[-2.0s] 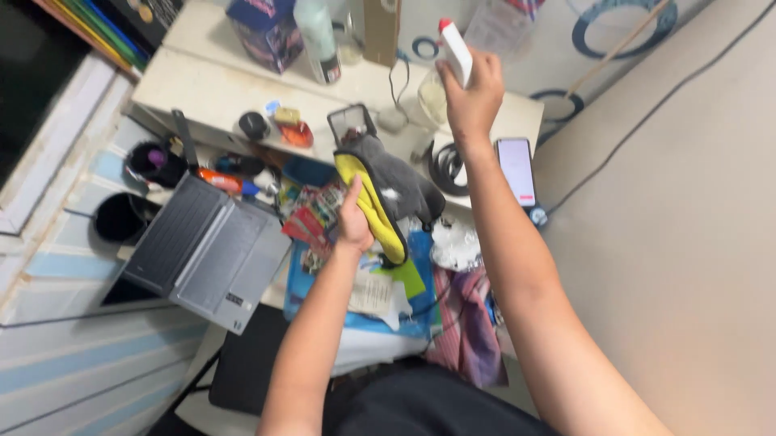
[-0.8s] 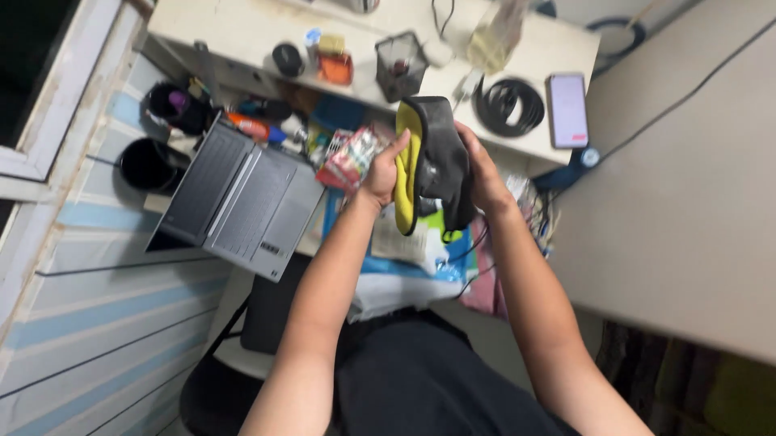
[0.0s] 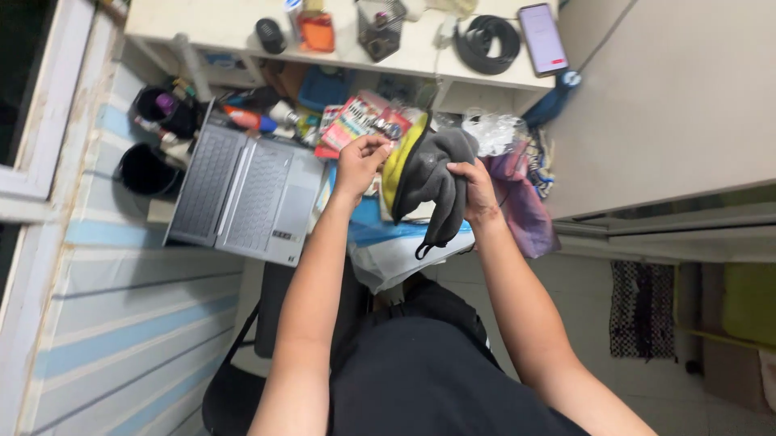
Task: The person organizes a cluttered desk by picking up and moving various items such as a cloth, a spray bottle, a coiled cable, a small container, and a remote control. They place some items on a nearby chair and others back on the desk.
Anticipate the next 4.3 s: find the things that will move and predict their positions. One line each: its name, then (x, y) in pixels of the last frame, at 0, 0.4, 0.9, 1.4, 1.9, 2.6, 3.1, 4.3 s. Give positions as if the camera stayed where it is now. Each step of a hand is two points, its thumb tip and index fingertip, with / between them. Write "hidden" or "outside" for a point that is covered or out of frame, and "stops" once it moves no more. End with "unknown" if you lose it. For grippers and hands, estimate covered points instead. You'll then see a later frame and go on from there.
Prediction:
yellow and grey cloth: (429, 176) (533, 111) (556, 80) (495, 57) (496, 62) (505, 62) (497, 62) (495, 53)
coiled black belt: (487, 44) (487, 44) (487, 50) (449, 31) (445, 19) (450, 23) (437, 41) (406, 177)
left hand: (389, 147)/(388, 142) (471, 103)/(475, 87) (481, 88)/(480, 73) (446, 51)/(441, 53) (442, 33)/(436, 39) (437, 26)/(435, 44) (418, 37)/(423, 50) (400, 170)/(388, 166)
right hand: (448, 165)/(449, 154) (537, 110)/(542, 115) (555, 76)/(550, 80) (445, 66)/(451, 48) (452, 67)/(455, 47) (467, 72)/(466, 52) (469, 57)/(478, 34) (425, 182)/(435, 163)

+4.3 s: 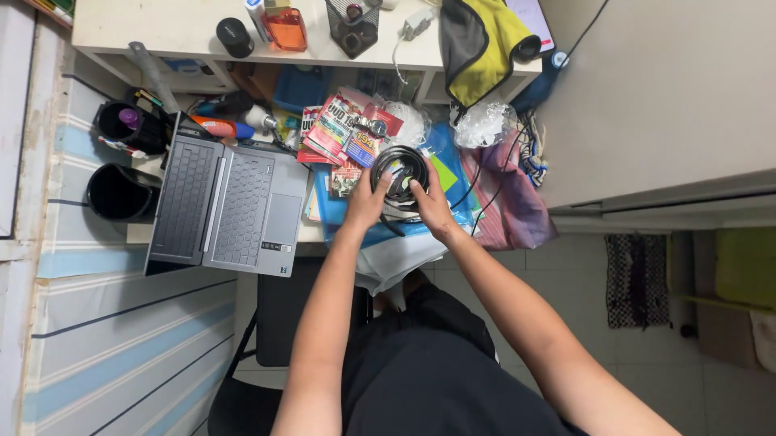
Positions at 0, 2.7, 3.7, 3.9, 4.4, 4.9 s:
black mesh pen holder: (353, 24) (353, 24) (356, 14) (355, 34) (320, 236) (313, 366)
left hand: (393, 170)/(379, 165) (254, 128)/(254, 120) (350, 26)/(331, 15) (348, 49)/(330, 35) (308, 256)/(295, 237) (308, 396)/(289, 383)
right hand: (419, 179)/(427, 157) (437, 100)/(428, 86) (380, 22)/(377, 7) (380, 47)/(376, 32) (337, 230)/(340, 219) (329, 349)/(330, 341)

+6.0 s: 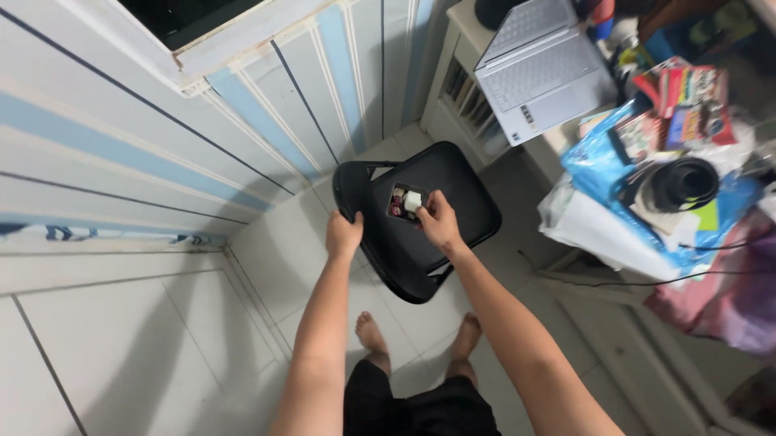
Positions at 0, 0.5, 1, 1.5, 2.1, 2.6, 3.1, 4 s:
black mesh pen holder: (406, 203) (383, 185) (389, 187) (416, 196) (410, 191) stops
black folding chair: (406, 224) (387, 214) (367, 203) stops
left hand: (358, 213)/(342, 215) (328, 182)/(316, 182) (328, 185)/(309, 162) (411, 218)/(402, 182) (409, 203)/(395, 180) (423, 205)/(415, 185) (447, 226)/(446, 192) (666, 204)/(666, 191)
right hand: (420, 210)/(425, 209) (395, 192)/(399, 191) (402, 191)/(406, 190) (426, 199)/(433, 199) (421, 194)/(423, 188) (435, 192)/(434, 182) (440, 264)/(439, 222) (751, 227)/(757, 206)

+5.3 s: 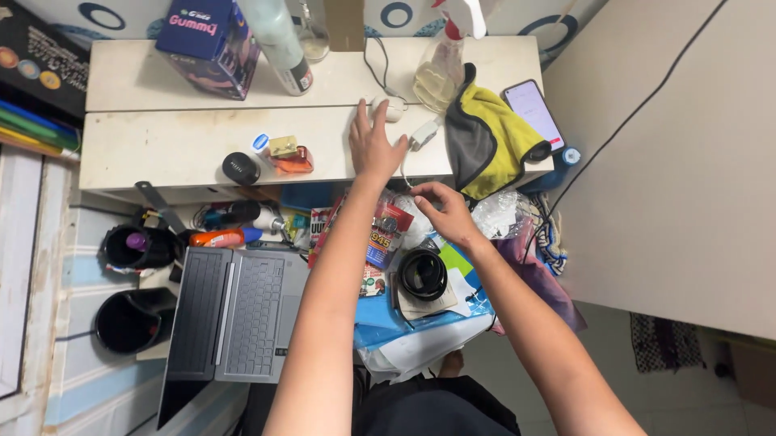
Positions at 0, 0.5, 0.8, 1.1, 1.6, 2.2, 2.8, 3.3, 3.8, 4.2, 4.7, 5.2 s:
white earbud case with cord loop: (390, 109) (387, 121) (382, 159) (357, 221) (418, 316) (532, 408) (630, 432) (526, 380) (466, 291) (460, 283) (466, 286) (450, 248)
left hand: (402, 137)/(385, 104) (395, 130)/(383, 106) (396, 162)/(383, 143) (350, 199)/(366, 192) (428, 285)/(407, 280) (486, 348)/(464, 324) (539, 340)/(548, 326) (511, 309)/(512, 304) (485, 251)/(488, 242) (446, 216)/(449, 217) (460, 193)/(458, 191) (460, 185)/(457, 185)
right hand: (415, 198)/(411, 190) (415, 192)/(412, 183) (407, 193)/(420, 160) (391, 215)/(388, 192) (410, 293)/(405, 239) (590, 332)/(576, 315) (570, 371)/(549, 360) (522, 309)/(511, 287) (498, 231)/(486, 226) (503, 230)/(500, 217) (483, 216)/(465, 227) (526, 185)/(513, 187)

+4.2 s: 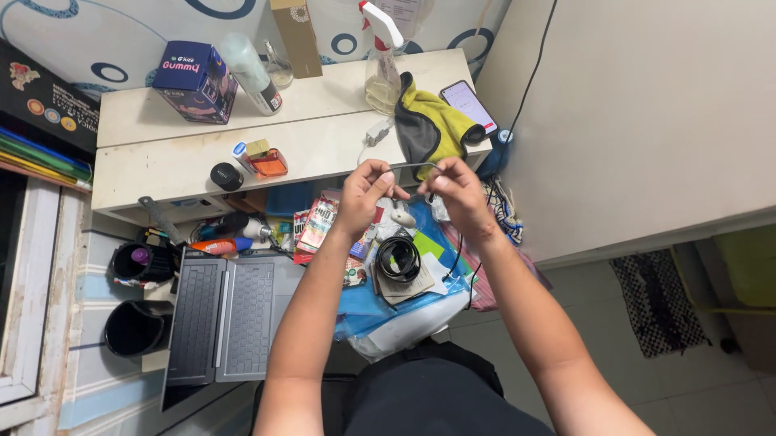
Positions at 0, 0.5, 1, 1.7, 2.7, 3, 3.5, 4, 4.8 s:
white earbud case with cord loop: (401, 217) (397, 216) (385, 191) (386, 145) outside outside outside outside outside
left hand: (390, 173)/(392, 175) (389, 145)/(389, 145) (393, 143)/(391, 144) (396, 68)/(398, 70) outside outside outside outside outside
right hand: (437, 179)/(435, 171) (418, 168)/(407, 182) (446, 138)/(438, 142) (454, 75)/(446, 76) outside outside outside outside outside

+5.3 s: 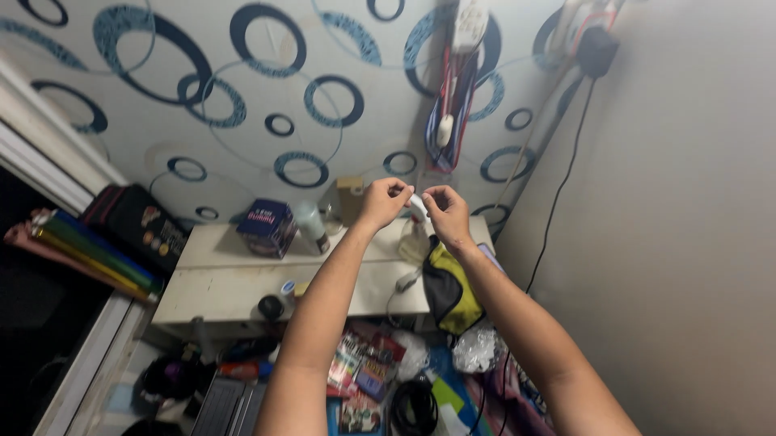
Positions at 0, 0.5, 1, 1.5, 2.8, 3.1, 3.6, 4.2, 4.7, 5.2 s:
white charger with short cable: (406, 282) (406, 282) (406, 282) (406, 286) (541, 407) outside outside outside outside outside
left hand: (410, 190)/(412, 194) (380, 265)/(382, 269) (390, 305)/(382, 295) (410, 289)/(404, 280) outside outside outside outside outside outside
right hand: (426, 195)/(426, 193) (396, 281)/(398, 278) (407, 303)/(409, 293) (414, 298)/(409, 274) outside/(551, 416) outside outside outside outside outside

